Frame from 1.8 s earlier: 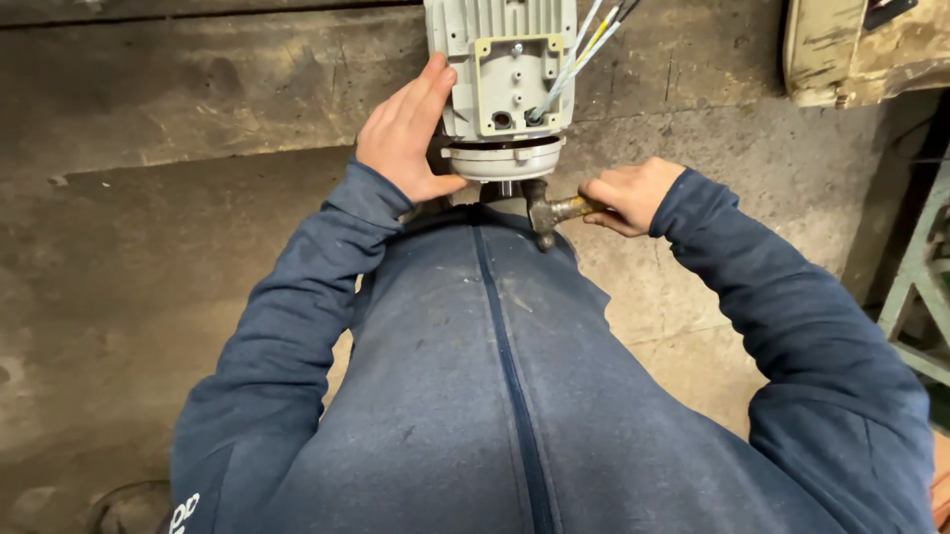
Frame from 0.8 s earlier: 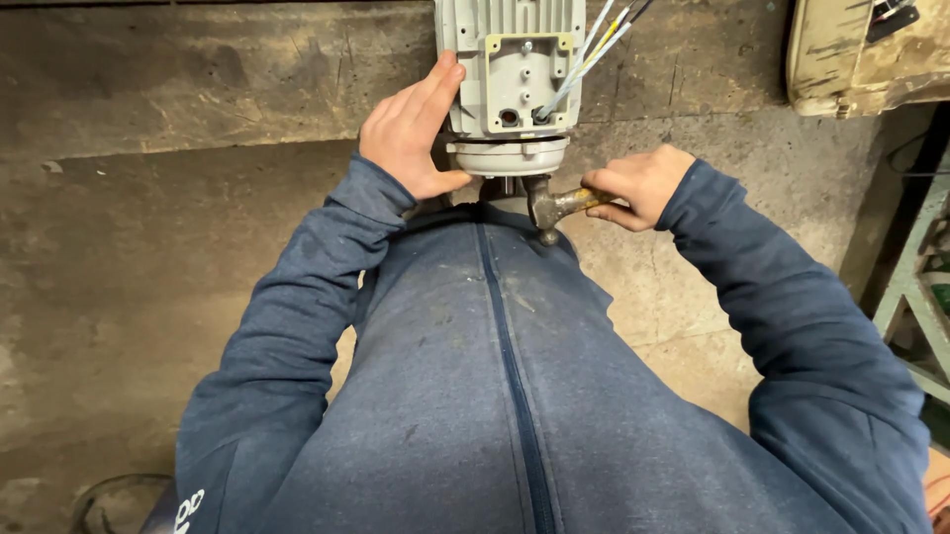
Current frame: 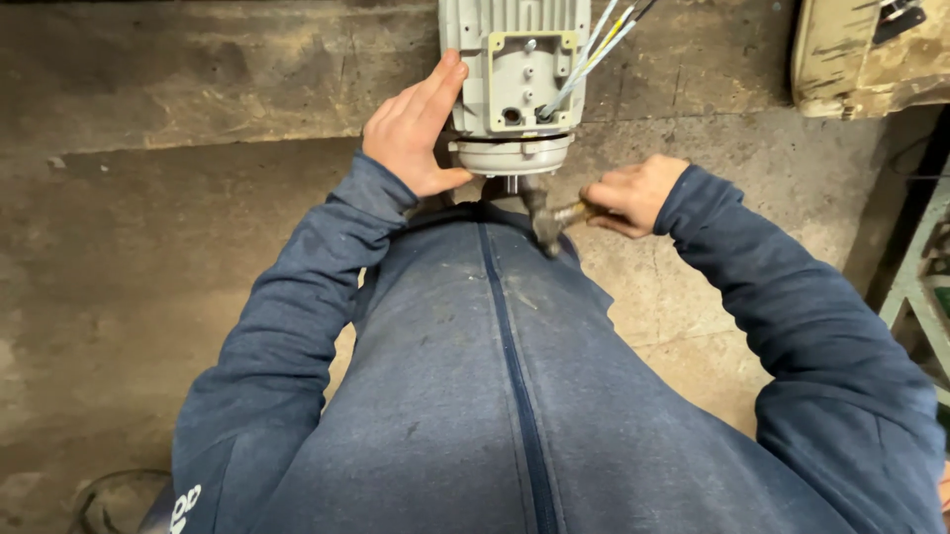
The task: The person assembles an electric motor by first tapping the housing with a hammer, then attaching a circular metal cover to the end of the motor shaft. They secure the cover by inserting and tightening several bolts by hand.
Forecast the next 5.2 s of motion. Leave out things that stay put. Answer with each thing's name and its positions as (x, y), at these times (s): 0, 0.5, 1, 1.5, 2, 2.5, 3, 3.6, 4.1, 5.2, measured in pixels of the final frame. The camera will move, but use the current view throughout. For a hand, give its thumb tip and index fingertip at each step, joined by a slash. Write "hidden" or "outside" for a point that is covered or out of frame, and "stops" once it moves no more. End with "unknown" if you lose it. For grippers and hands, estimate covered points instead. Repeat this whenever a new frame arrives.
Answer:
yellow-handled ball-peen hammer: (567, 214) (570, 204) (570, 208) (573, 200) (652, 103) (665, 62) stops
light grey electric motor: (512, 74) (513, 77) (516, 75) (513, 75) (499, 53) stops
left hand: (463, 177)/(458, 69) (464, 177)/(461, 71) (464, 177)/(461, 72) (464, 176)/(460, 69) (434, 150)/(423, 114) (427, 139)/(428, 138) (432, 139)/(433, 146) (426, 139)/(429, 148) (454, 217)/(456, 229) (520, 200)/(513, 197)
right hand: (594, 223)/(598, 203) (598, 210)/(597, 185) (593, 217)/(598, 193) (599, 210)/(600, 182) (657, 122)/(684, 100) (572, 142)/(573, 146) (571, 136)/(566, 138) (616, 127)/(610, 120) outside outside

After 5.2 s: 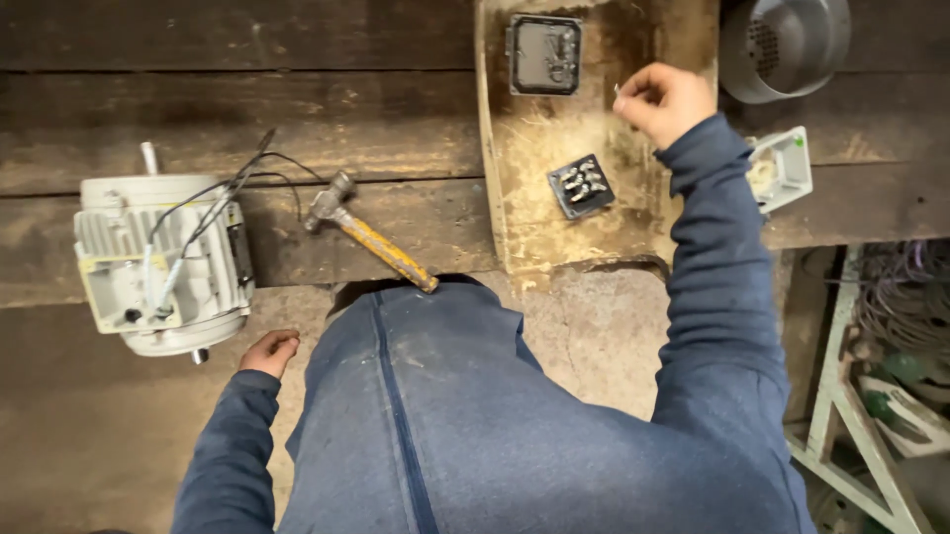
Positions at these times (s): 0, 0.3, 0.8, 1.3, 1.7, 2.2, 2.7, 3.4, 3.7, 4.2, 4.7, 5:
light grey electric motor: (165, 264) (165, 264) (165, 264) (165, 264) (165, 264) (165, 264) (165, 264) (252, 217) (206, 217) (208, 204) (205, 193) (198, 191)
small silver bolt: (617, 92) (587, 152) (487, 228) (366, 320) (361, 323) (393, 317) (385, 318) (286, 291) (272, 286) (275, 272) (277, 272) (263, 279)
left hand: (296, 338)/(297, 331) (291, 320)/(293, 314) (346, 323)/(355, 310) (359, 326)/(361, 333) (350, 322)/(353, 326) (385, 317)/(394, 311) (387, 337)/(391, 323) (158, 356)/(132, 304) (148, 368)/(123, 321) (152, 352)/(134, 320) (159, 343)/(138, 314) (158, 339)/(139, 311)
right hand: (616, 105)/(624, 96) (589, 157)/(593, 148) (355, 327)/(355, 311) (370, 330)/(356, 307) (368, 335)/(363, 317) (394, 331)/(390, 311) (393, 330)/(391, 315) (287, 312)/(293, 296) (279, 295)/(283, 282) (272, 277)/(278, 266) (276, 284)/(284, 271) (267, 288)/(274, 276)

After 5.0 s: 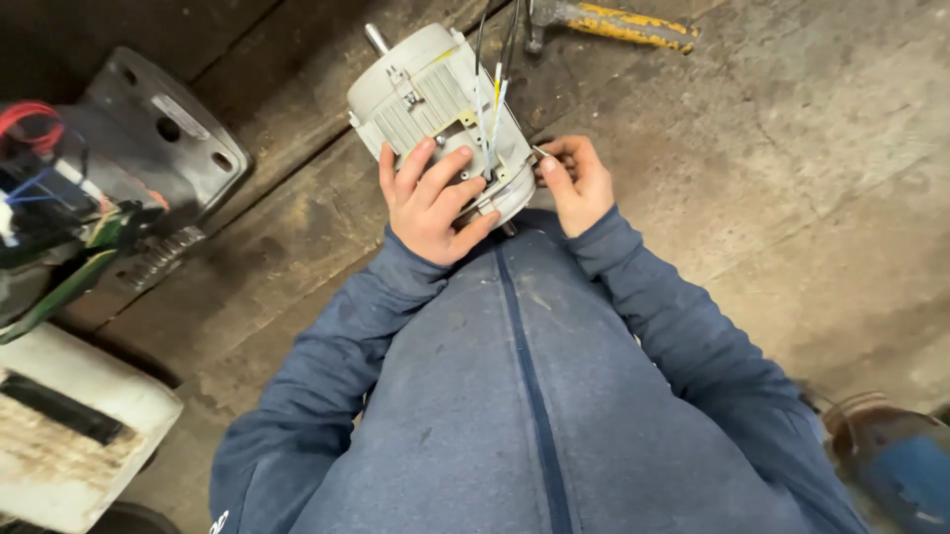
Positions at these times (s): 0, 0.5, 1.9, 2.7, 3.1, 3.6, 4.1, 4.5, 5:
light grey electric motor: (441, 125) (467, 120) (472, 143) (479, 147) (473, 148) stops
small silver bolt: (542, 153) (551, 211) (542, 203) (540, 204) stops
left hand: (496, 207)/(479, 179) (513, 199)/(503, 161) (520, 201)/(511, 178) (523, 207)/(542, 187) (519, 205)/(534, 187) (518, 208)/(533, 190) (518, 209)/(532, 192) (519, 209)/(521, 179) (520, 211)/(517, 186)
right hand: (550, 158)/(550, 148) (554, 216)/(563, 203) (543, 213)/(555, 203) (542, 213)/(552, 201) (536, 209)/(551, 199) (533, 216)/(552, 201) stops

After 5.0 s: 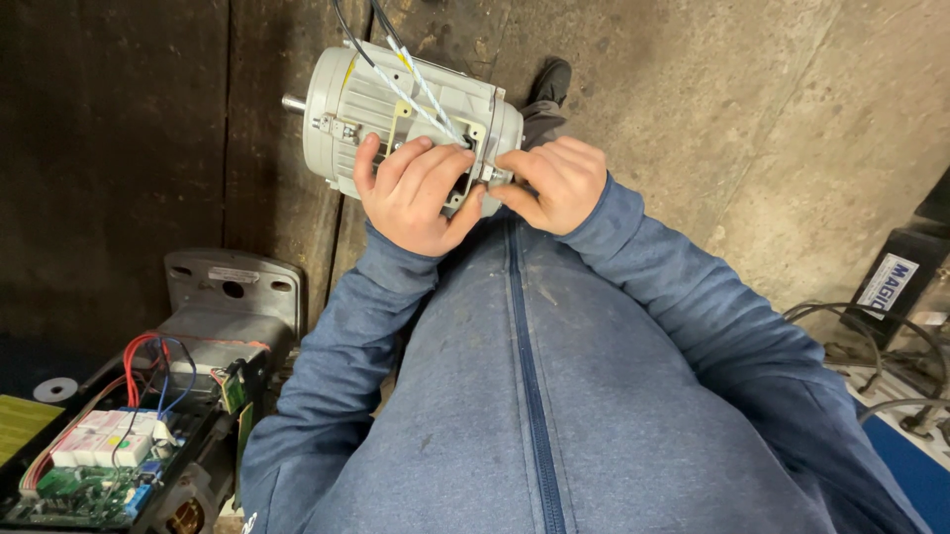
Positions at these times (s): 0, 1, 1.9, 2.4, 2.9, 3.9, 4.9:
light grey electric motor: (413, 131) (413, 131) (411, 134) (413, 131) (414, 133) (415, 130) (368, 75)
small silver bolt: (499, 175) (496, 174) (495, 177) (500, 174) (499, 176) (500, 175) (433, 139)
left hand: (480, 181)/(465, 153) (480, 182)/(468, 160) (479, 183)/(467, 160) (480, 181)/(468, 158) (481, 182)/(469, 159) (483, 178)/(470, 157) (412, 136)/(407, 108)
right hand: (496, 185)/(509, 167) (493, 186)/(508, 172) (496, 185)/(508, 171) (495, 184)/(508, 168) (498, 183)/(509, 168) (499, 180)/(509, 167) (426, 146)/(439, 134)

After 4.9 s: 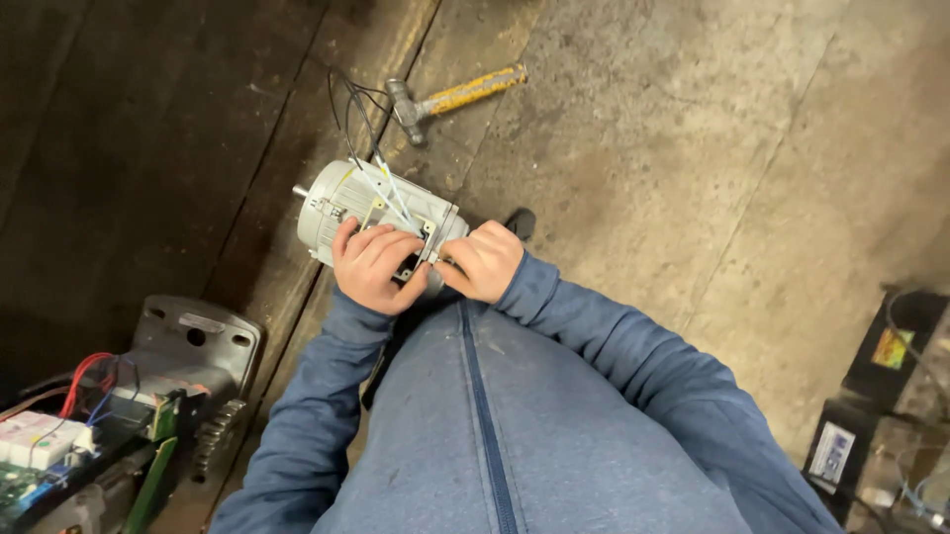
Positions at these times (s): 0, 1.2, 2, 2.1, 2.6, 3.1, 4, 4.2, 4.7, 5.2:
light grey electric motor: (382, 225) (407, 179) (396, 182) (397, 188) (405, 197) (399, 152) (398, 183) stops
small silver bolt: hidden hidden hidden hidden hidden hidden (492, 249) (496, 277) (494, 255) (539, 226)
left hand: (424, 261)/(417, 241) (431, 208)/(432, 202) (413, 178)/(392, 191) (415, 182)/(395, 198) (429, 195)/(405, 217) (420, 144)/(403, 155) (491, 253)/(481, 248) (492, 273)/(486, 265) (490, 264)/(487, 254) (539, 238)/(541, 225)
right hand: (437, 266)/(446, 254) outside outside outside outside outside (503, 254)/(499, 245) (499, 280)/(499, 269) (495, 262)/(492, 247) (551, 218)/(538, 205)

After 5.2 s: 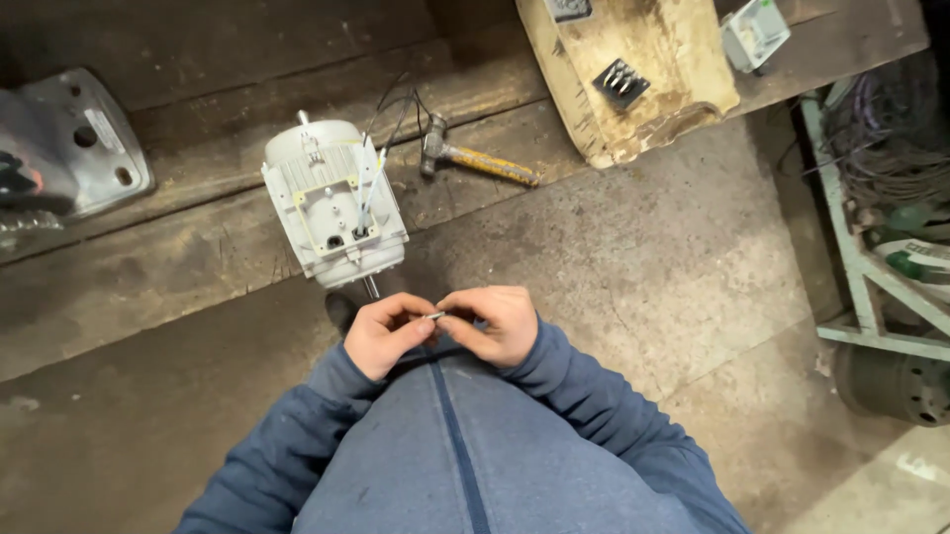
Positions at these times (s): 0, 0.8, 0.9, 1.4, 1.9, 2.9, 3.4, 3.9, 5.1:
light grey electric motor: (335, 203) (335, 203) (335, 203) (335, 203) (335, 203) (335, 203) (335, 203) (335, 203) (411, 209)
small silver bolt: (433, 316) (450, 314) (448, 313) (442, 303) (440, 306) (438, 308) (443, 307) (458, 316) (468, 341)
left hand: (426, 323)/(434, 312) (436, 319)/(442, 315) (434, 318)/(441, 316) (436, 309)/(427, 299) (436, 310)/(428, 296) (452, 311)/(433, 310) (448, 311)/(429, 309) (447, 312)/(433, 309) (446, 164)/(425, 158)
right hand: (447, 320)/(445, 303) (462, 316)/(461, 302) (461, 316)/(458, 302) (451, 310)/(449, 307) (450, 307)/(441, 309) (451, 321)/(443, 311) (447, 317)/(444, 304) (452, 325)/(442, 304) (471, 348)/(475, 338)

